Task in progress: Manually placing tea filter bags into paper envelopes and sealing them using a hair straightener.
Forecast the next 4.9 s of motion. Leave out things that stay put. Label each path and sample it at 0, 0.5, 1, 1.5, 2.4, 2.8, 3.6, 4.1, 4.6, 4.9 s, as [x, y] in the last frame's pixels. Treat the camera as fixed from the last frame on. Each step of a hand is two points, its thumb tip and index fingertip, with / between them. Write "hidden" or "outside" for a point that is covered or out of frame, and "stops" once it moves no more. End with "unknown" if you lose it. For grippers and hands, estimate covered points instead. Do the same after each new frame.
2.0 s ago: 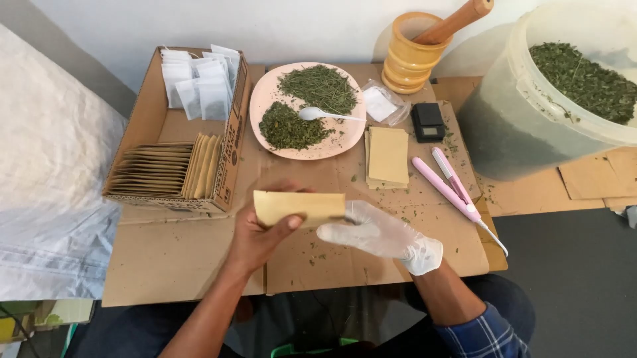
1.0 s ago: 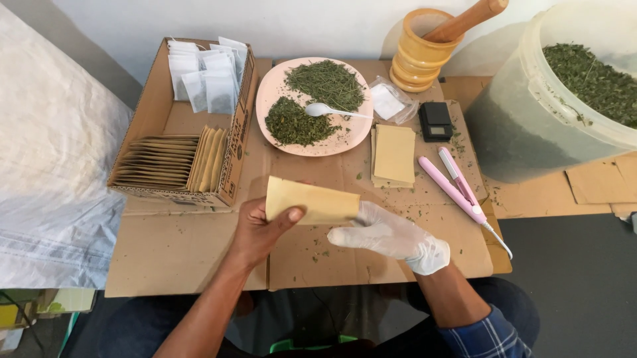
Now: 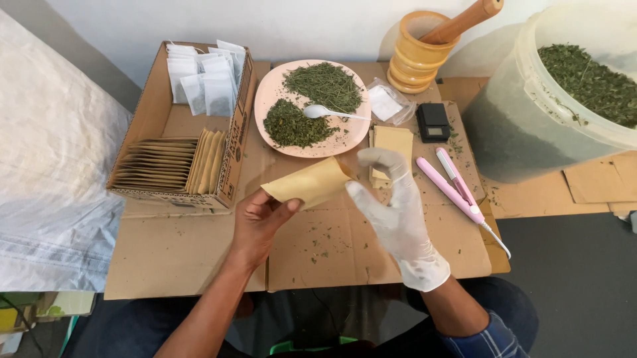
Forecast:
brown paper envelope: [308, 184] [321, 206] [319, 224] [309, 228] [316, 233] [309, 236] [311, 232] [310, 239] [315, 242] [314, 235]
left hand: [299, 203]/[295, 183] [297, 206]/[301, 193] [299, 197]/[305, 189] [291, 198]/[296, 191] [293, 214]/[311, 211] [292, 216]/[310, 218] [301, 209]/[309, 206] [306, 210]/[313, 208] [314, 214]/[318, 212] [311, 208]/[313, 212]
right hand: [344, 184]/[362, 152] [340, 195]/[341, 199] [329, 196]/[324, 186] [326, 202]/[316, 189] [347, 182]/[322, 189] [318, 220]/[323, 214] [325, 197]/[319, 212] [324, 209]/[323, 215] [322, 212]/[323, 210] [325, 212]/[328, 207]

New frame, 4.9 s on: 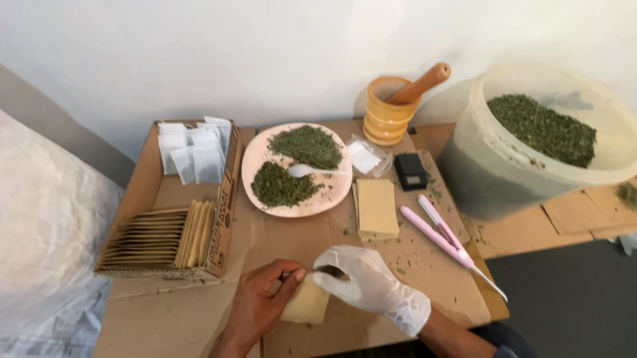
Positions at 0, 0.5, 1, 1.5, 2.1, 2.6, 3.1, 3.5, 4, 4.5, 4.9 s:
brown paper envelope: [307, 300] [307, 293] [303, 287] [305, 291] [308, 261] [325, 266] [324, 265] [294, 242] [297, 243] [330, 257] [333, 263]
pink hair straightener: [440, 233] [440, 233] [440, 233] [440, 233] [440, 233] [440, 233] [440, 233] [440, 225] [455, 214] [382, 243] [366, 246]
left hand: [301, 272]/[304, 275] [293, 267]/[296, 272] [289, 270]/[291, 253] [296, 266]/[300, 269] [303, 272]/[304, 259] [318, 283]/[318, 261] [317, 280]/[316, 263] [293, 258]/[285, 237] [299, 264]/[296, 247] [328, 275]/[326, 261] [330, 280]/[331, 267]
right hand: [315, 275]/[318, 269] [327, 270]/[326, 274] [325, 276]/[328, 282] [320, 278]/[320, 277] [326, 281]/[335, 227] [345, 244]/[347, 254] [363, 221]/[358, 205] [430, 244]/[455, 212] [446, 230]/[461, 212] [375, 273]/[382, 222] [364, 268]/[366, 232]

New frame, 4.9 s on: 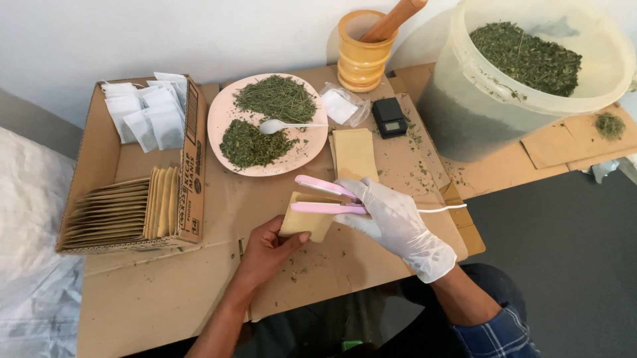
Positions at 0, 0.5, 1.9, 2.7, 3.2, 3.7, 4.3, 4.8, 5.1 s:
brown paper envelope: [309, 219] [308, 216] [297, 245] [293, 247] stops
pink hair straightener: [340, 199] [334, 197] [316, 216] stops
left hand: [306, 236]/[307, 222] [307, 236]/[307, 224] [294, 232]/[290, 205] [297, 228]/[293, 206] stops
right hand: [339, 220]/[339, 185] [336, 210]/[337, 185] [322, 225]/[319, 208] [322, 226]/[320, 207] [322, 224]/[319, 206] [320, 228]/[312, 200] [319, 227]/[312, 204] stops

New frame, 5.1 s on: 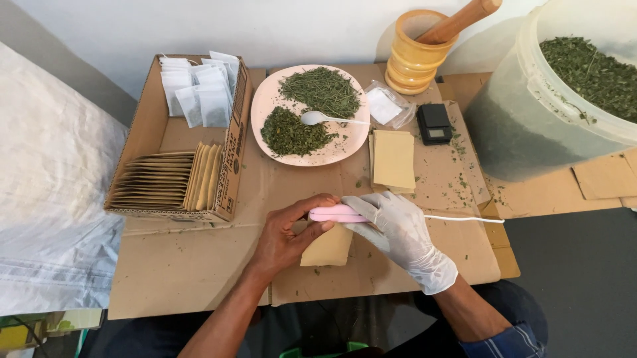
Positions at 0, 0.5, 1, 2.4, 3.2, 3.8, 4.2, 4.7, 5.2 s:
brown paper envelope: [327, 243] [328, 242] [330, 241] [330, 212] [332, 213] [334, 213] [335, 212] [341, 213] [341, 213]
pink hair straightener: [349, 214] [350, 212] [350, 212] [365, 207] [365, 210] [366, 209] [367, 202] [373, 194] [373, 191]
left hand: [334, 222]/[335, 199] [334, 221]/[333, 199] [335, 222]/[335, 199] [322, 217]/[328, 205] [322, 221]/[326, 206] [325, 221]/[329, 209] [326, 223]/[329, 211] [329, 224]/[337, 212] [330, 227]/[340, 211]
right hand: [351, 223]/[346, 202] [350, 221]/[346, 200] [350, 222]/[347, 199] [364, 218]/[361, 196] [365, 219]/[354, 206] [365, 216]/[353, 205] [366, 211]/[358, 197] [366, 200]/[369, 180] [364, 199]/[371, 179]

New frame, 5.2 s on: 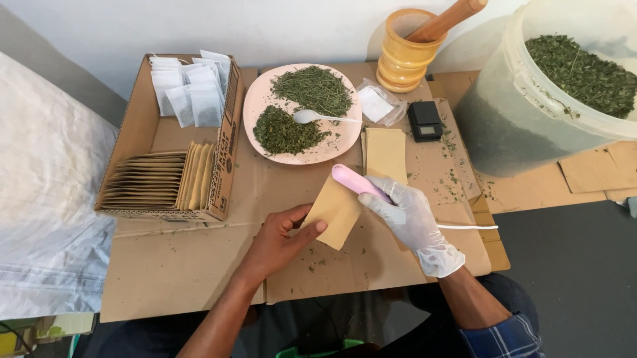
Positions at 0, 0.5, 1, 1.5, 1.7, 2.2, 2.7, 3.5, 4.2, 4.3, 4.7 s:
brown paper envelope: [334, 210] [335, 210] [336, 210] [327, 212] [327, 211] [326, 215] [326, 219] [326, 218] [325, 220] [324, 218] [320, 212]
pink hair straightener: [365, 188] [365, 187] [366, 186] [361, 190] [361, 189] [358, 191] [356, 192] [356, 191] [355, 192] [358, 191] [387, 171]
left hand: [324, 224]/[333, 208] [324, 224]/[333, 207] [305, 214]/[324, 220] [304, 189]/[336, 196] [303, 189]/[347, 202] [306, 196]/[347, 206] [306, 199]/[349, 210] [302, 195]/[351, 213] [303, 197]/[349, 215] [302, 197]/[349, 214] [293, 196]/[341, 211]
right hand: [356, 196]/[363, 176] [357, 196]/[366, 175] [361, 196]/[370, 175] [355, 200]/[359, 178] [356, 201]/[360, 178] [354, 202]/[357, 179] [350, 204]/[354, 179] [351, 203]/[354, 180] [349, 206]/[352, 179] [350, 203]/[353, 176] [378, 186]/[383, 157]

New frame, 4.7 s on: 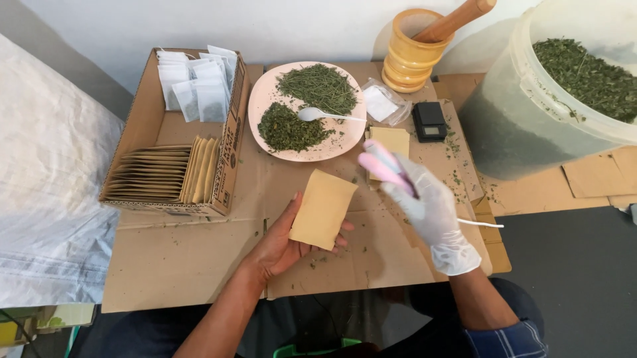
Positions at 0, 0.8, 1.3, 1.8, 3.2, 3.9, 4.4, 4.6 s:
brown paper envelope: [322, 209] [311, 204] [272, 192] [138, 135] [173, 138] [187, 151] [192, 154] [194, 154]
pink hair straightener: [391, 170] [442, 167] [438, 171] [434, 169] stops
left hand: [297, 192]/[344, 209] [275, 187]/[330, 202] [244, 180]/[282, 177] [115, 123]/[151, 122] [160, 130]/[136, 164] [180, 145]/[157, 174] [193, 165]/[174, 123] [202, 165]/[181, 128]
right hand: [381, 184]/[387, 156] [428, 178]/[450, 155] [428, 184]/[448, 164] [425, 179]/[445, 162] stops

